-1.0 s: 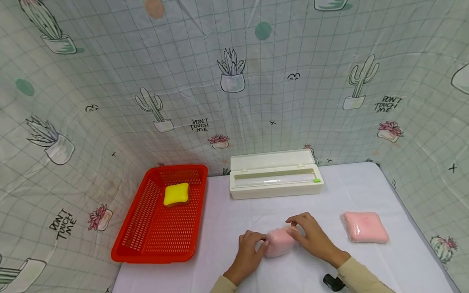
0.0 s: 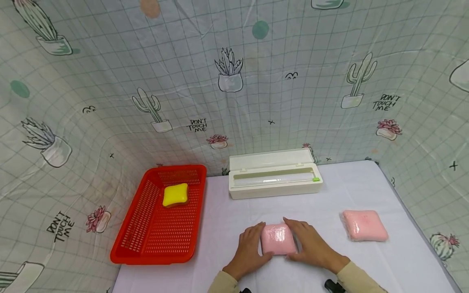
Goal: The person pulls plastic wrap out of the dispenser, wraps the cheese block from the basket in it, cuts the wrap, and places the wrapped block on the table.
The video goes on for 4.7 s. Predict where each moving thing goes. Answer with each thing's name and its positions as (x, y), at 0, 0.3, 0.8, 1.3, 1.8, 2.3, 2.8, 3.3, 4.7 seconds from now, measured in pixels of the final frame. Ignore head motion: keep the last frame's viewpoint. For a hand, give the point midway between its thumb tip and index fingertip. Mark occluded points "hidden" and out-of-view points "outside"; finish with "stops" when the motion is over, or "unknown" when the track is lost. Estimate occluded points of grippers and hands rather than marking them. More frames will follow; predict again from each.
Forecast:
pink block wrapped in plastic: (278, 239) (278, 240) (291, 239) (335, 254) (373, 261) (377, 253) (386, 255) (380, 254) (370, 262)
left hand: (269, 235) (270, 237) (283, 237) (325, 251) (358, 259) (363, 251) (373, 255) (325, 224) (244, 187)
right hand: (284, 235) (285, 236) (297, 235) (341, 251) (379, 261) (383, 251) (391, 251) (378, 232) (300, 181)

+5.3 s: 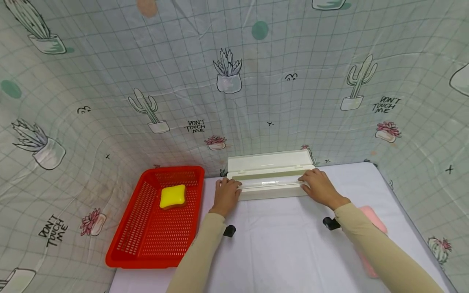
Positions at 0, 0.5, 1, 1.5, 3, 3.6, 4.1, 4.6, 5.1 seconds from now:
clear plastic wrap sheet: (270, 184) (270, 183) (270, 182) (269, 181) (271, 177) (271, 173) (271, 170) (271, 167) (269, 163)
left hand: (243, 187) (242, 185) (240, 183) (239, 182) (234, 176) (232, 170) (229, 165) (226, 158) (224, 150)
right hand: (301, 183) (302, 182) (302, 179) (302, 176) (310, 169) (311, 162) (313, 155) (313, 147) (315, 139)

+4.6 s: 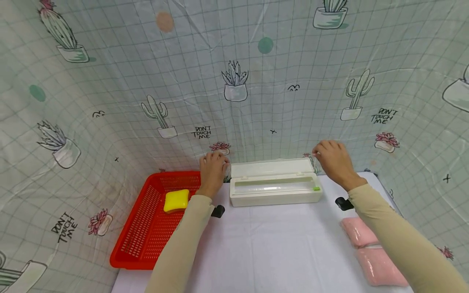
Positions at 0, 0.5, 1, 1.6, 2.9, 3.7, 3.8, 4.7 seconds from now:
clear plastic wrap sheet: (273, 173) (272, 168) (273, 165) (272, 160) (272, 151) (273, 148) (274, 148) (281, 199)
left hand: (231, 163) (229, 155) (227, 148) (225, 138) (221, 119) (220, 115) (220, 116) (231, 217)
right hand: (315, 154) (316, 146) (317, 138) (318, 127) (322, 106) (327, 101) (327, 103) (345, 209)

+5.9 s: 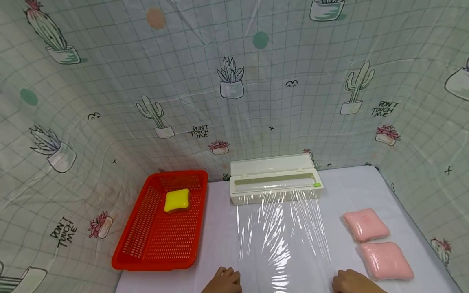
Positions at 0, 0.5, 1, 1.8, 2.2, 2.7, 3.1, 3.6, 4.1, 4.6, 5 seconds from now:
left hand: outside outside (242, 289) (199, 203) (190, 194) (187, 196) (184, 200) (185, 200) (185, 199) (181, 197) (182, 195)

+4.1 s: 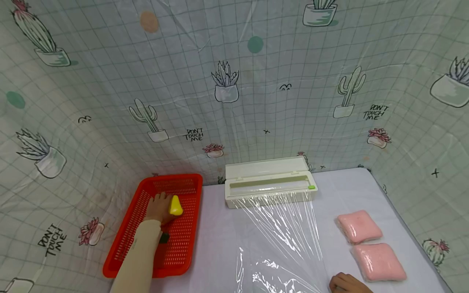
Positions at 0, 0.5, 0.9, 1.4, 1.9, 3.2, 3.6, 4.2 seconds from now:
yellow cheese block: (174, 206) (173, 203) (174, 201) (182, 198) (204, 198) (268, 244) (278, 256) (280, 262)
left hand: (179, 204) (175, 202) (176, 200) (183, 196) (205, 196) (269, 239) (280, 252) (283, 258)

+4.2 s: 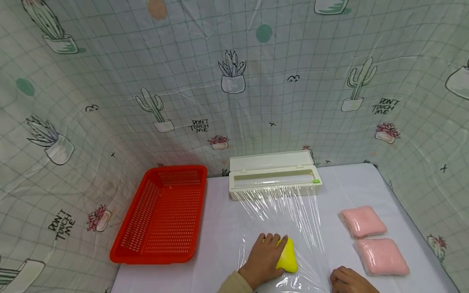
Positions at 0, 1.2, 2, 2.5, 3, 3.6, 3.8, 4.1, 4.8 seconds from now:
yellow cheese block: (283, 255) (278, 253) (278, 253) (278, 253) (278, 253) (278, 251) (277, 252) (277, 251) (277, 247)
clear plastic wrap sheet: (282, 238) (281, 239) (281, 236) (280, 229) stops
left hand: (286, 251) (251, 281) (248, 286) (242, 254) (243, 254) (273, 268) (275, 268) (274, 264) (275, 260)
right hand: outside outside (330, 281) (326, 256) (323, 253) (291, 265) (290, 266) (289, 265) (287, 256)

